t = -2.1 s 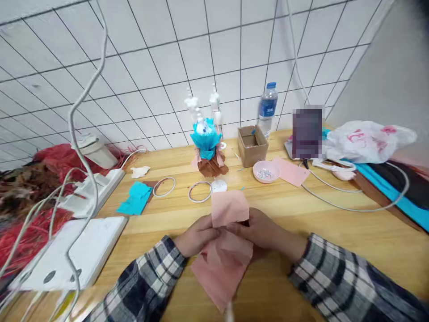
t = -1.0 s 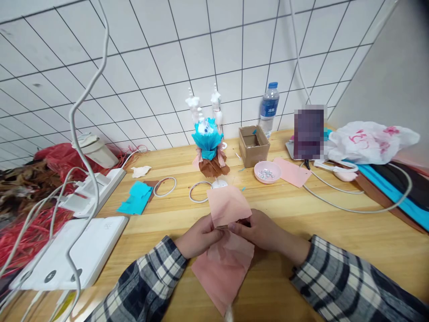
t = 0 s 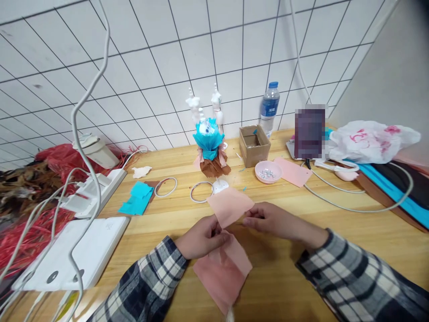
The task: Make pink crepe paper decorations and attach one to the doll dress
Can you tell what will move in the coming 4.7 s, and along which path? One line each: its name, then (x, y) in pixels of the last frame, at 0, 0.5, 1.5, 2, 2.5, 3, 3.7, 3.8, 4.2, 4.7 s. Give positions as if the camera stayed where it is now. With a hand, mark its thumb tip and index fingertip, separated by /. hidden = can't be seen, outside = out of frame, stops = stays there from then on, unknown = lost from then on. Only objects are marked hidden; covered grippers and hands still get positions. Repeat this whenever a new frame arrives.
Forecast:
small pink crepe paper piece: (230, 206) (238, 227) (243, 214) (244, 219) (236, 216) (232, 210) (234, 211) (234, 211) (231, 208) (232, 212)
large pink crepe paper sheet: (223, 271) (223, 278) (157, 196) stops
black thread snips: (253, 215) (246, 218) (253, 209) (250, 209) (258, 195) (266, 197) stops
left hand: (231, 238)/(235, 230) (238, 265)/(245, 248) (164, 189)/(150, 179) (231, 242)/(239, 222) (232, 238)/(234, 232) (230, 226)/(228, 229) (231, 225)/(232, 229) (230, 226)/(231, 229) (231, 224)/(230, 225) (229, 223)/(225, 228)
right hand: (242, 224)/(245, 230) (245, 227)/(236, 216) (254, 215)/(247, 202) (247, 212)/(240, 202) (260, 197)/(256, 191) (242, 222)/(242, 228) (251, 215)/(242, 207) (251, 213)/(242, 208) (238, 224)/(239, 225) (239, 220)/(240, 224)

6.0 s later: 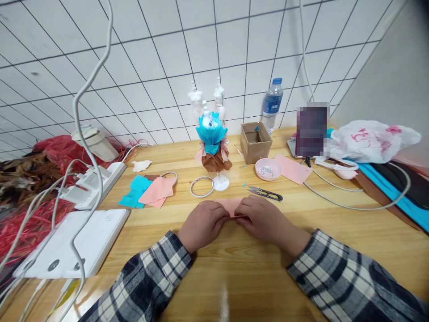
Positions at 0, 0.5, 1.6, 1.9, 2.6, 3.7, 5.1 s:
left hand: (227, 217)/(229, 220) (224, 212)/(228, 211) (229, 220)/(231, 218) (229, 217)/(229, 219) (225, 215)/(228, 217) (227, 215)/(229, 219) (224, 219)/(224, 221)
right hand: (239, 218)/(239, 220) (238, 213)/(238, 215) (242, 211)/(239, 213) (241, 211)/(237, 211) (238, 214)/(238, 216) (243, 207)/(243, 204) (241, 217)/(240, 211)

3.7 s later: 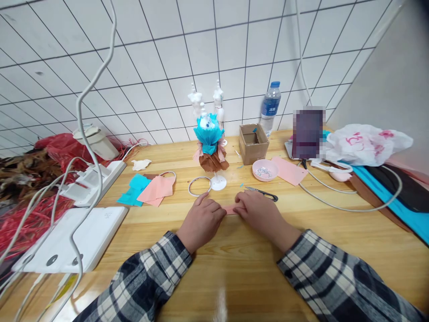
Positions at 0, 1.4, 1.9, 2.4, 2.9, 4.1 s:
left hand: (223, 214)/(225, 218) (220, 218)/(220, 220) (224, 211)/(220, 214) (223, 212)/(220, 214) (221, 212)/(220, 213) (221, 209)/(219, 207)
right hand: (239, 206)/(239, 204) (237, 216)/(236, 211) (237, 217)/(236, 211) (236, 217)/(234, 207) (232, 221)/(230, 217) (235, 209)/(234, 203)

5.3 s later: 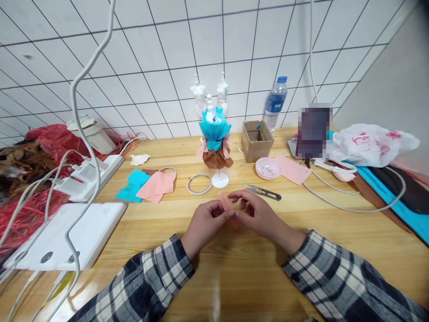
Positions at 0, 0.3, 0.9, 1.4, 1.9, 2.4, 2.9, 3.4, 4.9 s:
small pink crepe paper piece: (229, 210) (235, 220) (240, 224) (222, 204) (211, 194) (215, 194) (212, 199) (212, 198) (200, 198)
black thread snips: (264, 192) (264, 192) (264, 192) (261, 191) (231, 197) (238, 202) (237, 206) (237, 205) (222, 214)
left hand: (237, 212)/(233, 215) (242, 223)/(236, 226) (243, 231)/(237, 239) (230, 209)/(228, 210) (218, 199)/(219, 201) (222, 200)/(225, 197) (227, 207)/(228, 206) (228, 208)/(229, 207) (217, 198)/(217, 200)
right hand: (234, 211)/(230, 201) (234, 207)/(234, 212) (241, 198)/(239, 204) (261, 193)/(265, 192) (222, 201)/(226, 206) (223, 206)/(230, 212) (225, 210)/(234, 215) (224, 210)/(233, 215) (217, 217)/(217, 223)

